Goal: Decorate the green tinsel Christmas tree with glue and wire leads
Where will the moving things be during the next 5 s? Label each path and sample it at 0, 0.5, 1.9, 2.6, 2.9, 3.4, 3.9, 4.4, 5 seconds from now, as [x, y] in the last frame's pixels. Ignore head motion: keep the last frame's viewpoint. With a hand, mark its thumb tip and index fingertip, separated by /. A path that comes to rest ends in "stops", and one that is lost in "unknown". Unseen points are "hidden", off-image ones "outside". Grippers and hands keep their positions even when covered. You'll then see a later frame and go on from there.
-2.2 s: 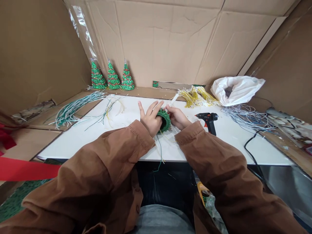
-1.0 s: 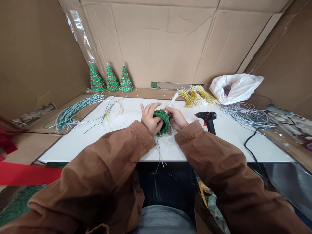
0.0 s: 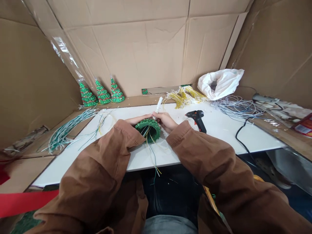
green tinsel Christmas tree with wire leads: [148, 129] [149, 120] [146, 117] stops
white glue stick: [158, 107] [157, 99] [164, 123] [165, 120] [164, 120] stops
left hand: [155, 115]/[156, 122] [149, 114]/[149, 114] [149, 122]/[148, 111] stops
right hand: [151, 112]/[154, 118] [149, 112]/[151, 115] [152, 124]/[152, 128] [153, 122]/[151, 127] [151, 122]/[151, 127] stops

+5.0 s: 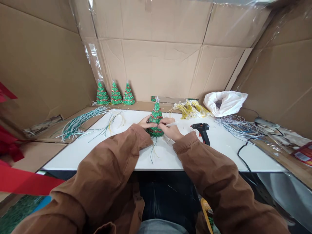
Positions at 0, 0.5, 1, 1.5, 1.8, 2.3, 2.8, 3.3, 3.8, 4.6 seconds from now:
left hand: [158, 126]/[159, 117] [157, 126]/[160, 117] [158, 126]/[159, 117] [158, 126]/[159, 117] [158, 126]/[159, 117] [158, 126]/[159, 117] [160, 122]/[160, 116] [162, 121]/[162, 115] [153, 115]/[153, 117] [136, 104]/[137, 105]

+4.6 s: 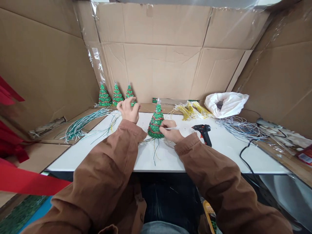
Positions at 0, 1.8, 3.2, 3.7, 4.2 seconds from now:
left hand: [138, 106]/[139, 107] [139, 134]/[140, 135] [139, 112]/[134, 113] unknown

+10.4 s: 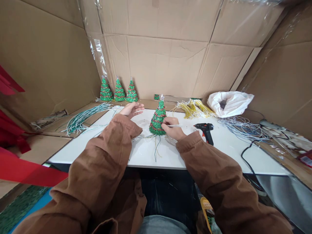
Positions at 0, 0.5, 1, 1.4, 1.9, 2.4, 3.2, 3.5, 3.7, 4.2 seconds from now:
green tinsel Christmas tree with wire leads: [159, 118] [159, 118] [159, 118] [159, 119] [160, 118] [160, 119] [157, 119] [154, 114] [152, 112] [160, 110]
left hand: [140, 104]/[140, 105] [141, 103]/[141, 105] [142, 104]/[141, 105] [141, 104]/[140, 105] [162, 122]/[160, 114] [163, 122]/[161, 114] [160, 124]/[159, 116] [151, 117]/[155, 108] [147, 114]/[156, 106] [158, 112]/[157, 105]
right hand: [164, 125]/[165, 129] [164, 125]/[165, 129] [164, 125]/[165, 129] [163, 126]/[166, 129] [164, 124]/[166, 128] [168, 121]/[168, 125] [171, 122]/[169, 120] [167, 115]/[159, 112] [164, 127]/[158, 114] [158, 124]/[170, 107]

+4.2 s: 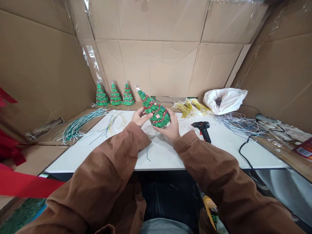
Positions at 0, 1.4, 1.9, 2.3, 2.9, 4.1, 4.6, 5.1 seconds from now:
green tinsel Christmas tree with wire leads: [156, 112] [141, 114] [134, 116] [138, 120] [139, 121] [138, 120] [135, 118] [138, 118]
left hand: [153, 114]/[152, 107] [128, 102]/[143, 105] [118, 101]/[135, 106] [125, 103]/[141, 109] [131, 107]/[146, 113] [128, 105]/[142, 108] [127, 106]/[139, 109] [140, 110]/[143, 112]
right hand: [155, 127]/[166, 109] [153, 129]/[158, 110] [172, 117]/[171, 114] [160, 129]/[164, 126] [164, 130]/[164, 128] [165, 118]/[165, 118] [166, 122]/[168, 124] [162, 126]/[163, 129]

